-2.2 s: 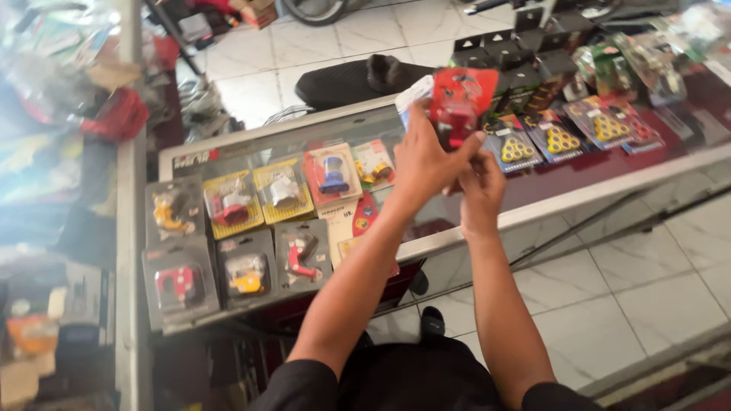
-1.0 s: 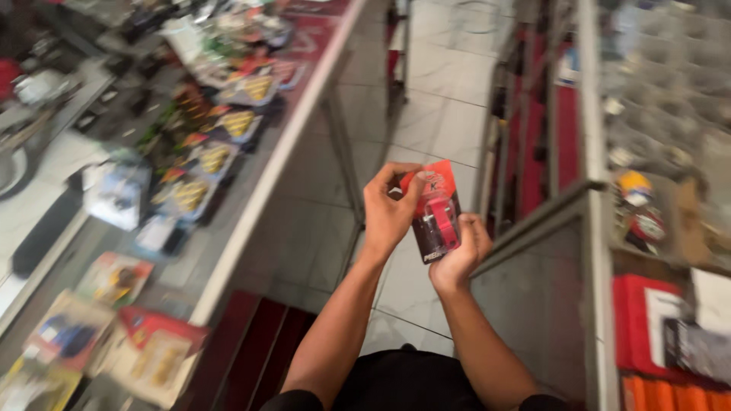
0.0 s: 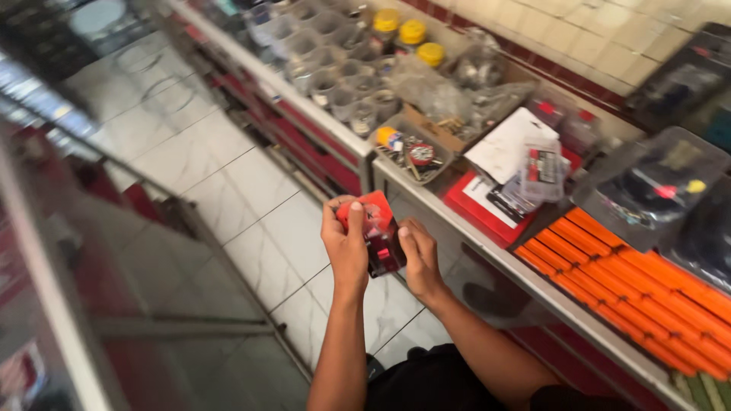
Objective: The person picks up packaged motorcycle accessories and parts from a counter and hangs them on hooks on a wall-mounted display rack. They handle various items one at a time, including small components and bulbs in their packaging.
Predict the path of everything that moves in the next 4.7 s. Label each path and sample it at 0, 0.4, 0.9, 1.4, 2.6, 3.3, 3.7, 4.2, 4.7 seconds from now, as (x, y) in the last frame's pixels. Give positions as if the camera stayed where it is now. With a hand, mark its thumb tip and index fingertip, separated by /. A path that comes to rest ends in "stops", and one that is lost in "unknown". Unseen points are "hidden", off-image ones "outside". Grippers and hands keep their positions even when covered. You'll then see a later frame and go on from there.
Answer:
red and black accessory blister pack: (378, 234) (426, 226) (499, 184) (538, 144) (618, 39) (648, 15) outside outside outside
left hand: (356, 204)/(358, 203) (428, 197)/(427, 193) (514, 156)/(507, 164) (563, 113)/(555, 118) outside outside outside outside outside
right hand: (404, 227)/(395, 239) (444, 210)/(436, 207) (523, 178)/(516, 175) (559, 138)/(562, 133) (654, 20)/(662, 12) (647, 2)/outside (653, 2)/outside (655, 2)/outside (657, 6)/outside

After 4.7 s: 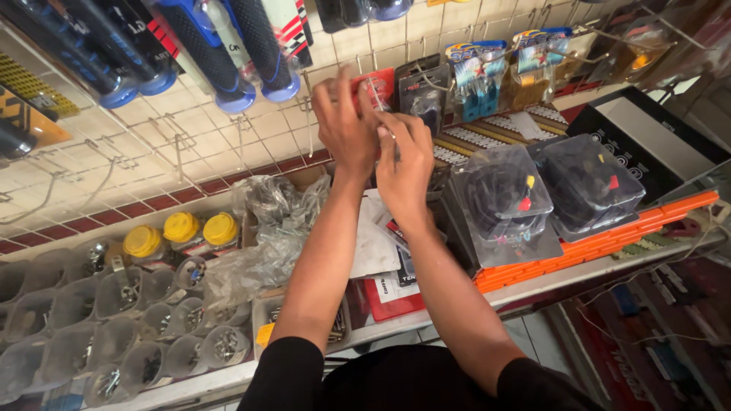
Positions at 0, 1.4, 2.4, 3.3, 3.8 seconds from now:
red and black accessory blister pack: (376, 100) (370, 121) hidden hidden hidden
left hand: (363, 87)/(349, 68) (361, 217)/(349, 188) outside outside unknown
right hand: (384, 130)/(379, 114) (371, 215)/(360, 185) outside outside unknown

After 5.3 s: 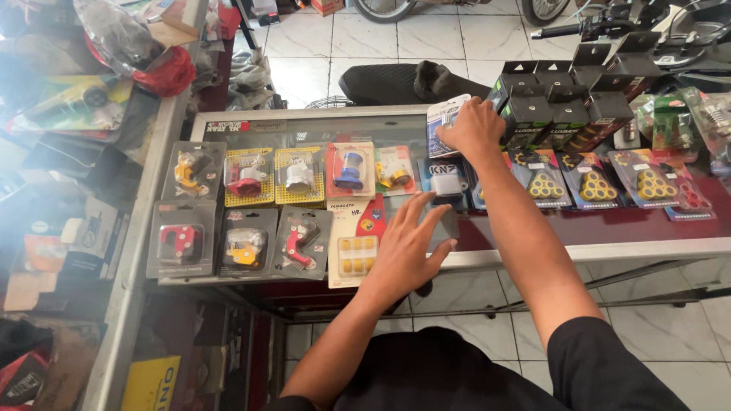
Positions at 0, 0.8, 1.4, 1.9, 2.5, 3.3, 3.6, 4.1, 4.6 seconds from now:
blue and white Neolux LED bulb pack: (449, 126) (433, 143) (428, 235) (449, 255) (503, 289) (557, 398) outside outside outside
left hand: (452, 244)/(446, 205) (436, 220)/(413, 190) (452, 220)/(438, 220) (494, 246)/(485, 243) (561, 277)/(555, 273) (640, 387)/(633, 389) outside outside unknown
right hand: (438, 131)/(476, 106) (436, 158)/(466, 130) (446, 275)/(481, 234) (473, 293)/(511, 259) (571, 287)/(572, 283) (654, 403)/(654, 407) outside outside unknown

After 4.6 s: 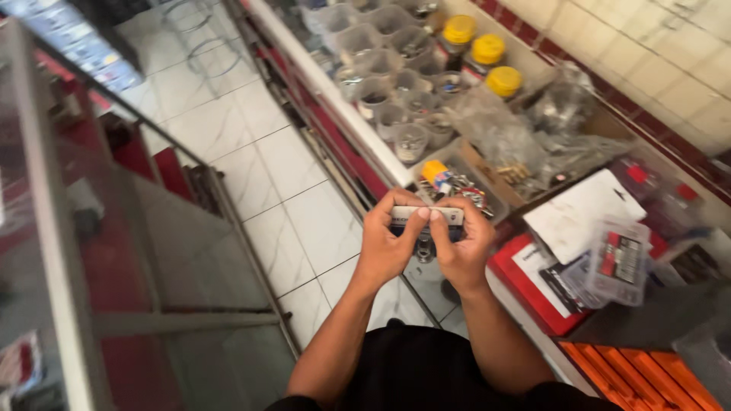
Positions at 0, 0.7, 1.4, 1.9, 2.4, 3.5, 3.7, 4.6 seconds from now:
blue and white Neolux LED bulb pack: (426, 232) (544, 214) (657, 129) (730, 86) outside (722, 80) (725, 77) (699, 109)
left hand: (426, 209)/(422, 211) (567, 154)/(560, 150) (689, 26)/(686, 25) outside outside outside outside (560, 180)/(582, 138)
right hand: (433, 212)/(437, 208) (574, 169)/(580, 172) (705, 54)/(712, 55) (699, 54)/outside (710, 54)/outside (711, 55)/outside (710, 63)/outside (568, 182)/(590, 157)

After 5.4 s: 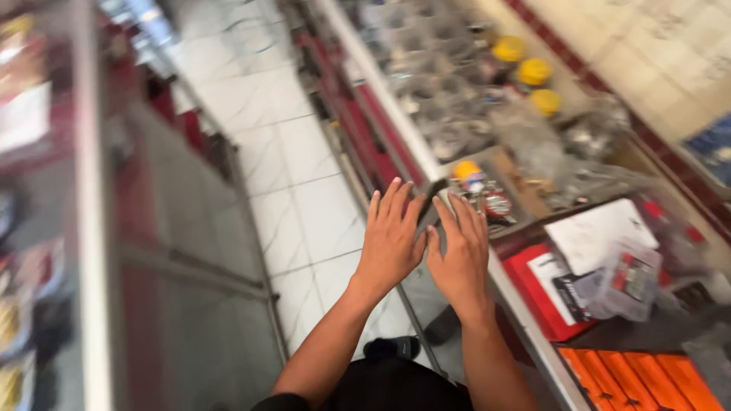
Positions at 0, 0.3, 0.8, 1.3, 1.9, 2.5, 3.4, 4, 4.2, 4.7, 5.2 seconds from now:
left hand: (424, 231)/(420, 197) (319, 268)/(301, 241) (199, 333)/(170, 315) outside outside outside outside outside outside outside outside
right hand: (431, 229)/(437, 197) (328, 269)/(325, 239) (209, 330)/(193, 306) outside/(39, 405) outside outside outside outside outside outside outside

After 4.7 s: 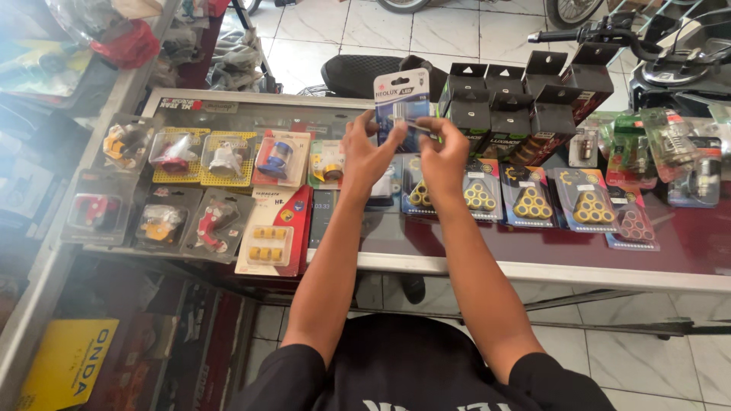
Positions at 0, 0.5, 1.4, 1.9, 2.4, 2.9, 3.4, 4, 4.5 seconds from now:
blue and white Neolux LED bulb pack: (402, 108) (432, 191) outside outside outside outside hidden hidden hidden
left hand: (401, 130)/(369, 113) (417, 193)/(421, 195) outside outside outside outside unknown
right hand: (423, 139)/(419, 125) (444, 191)/(448, 182) outside outside outside unknown

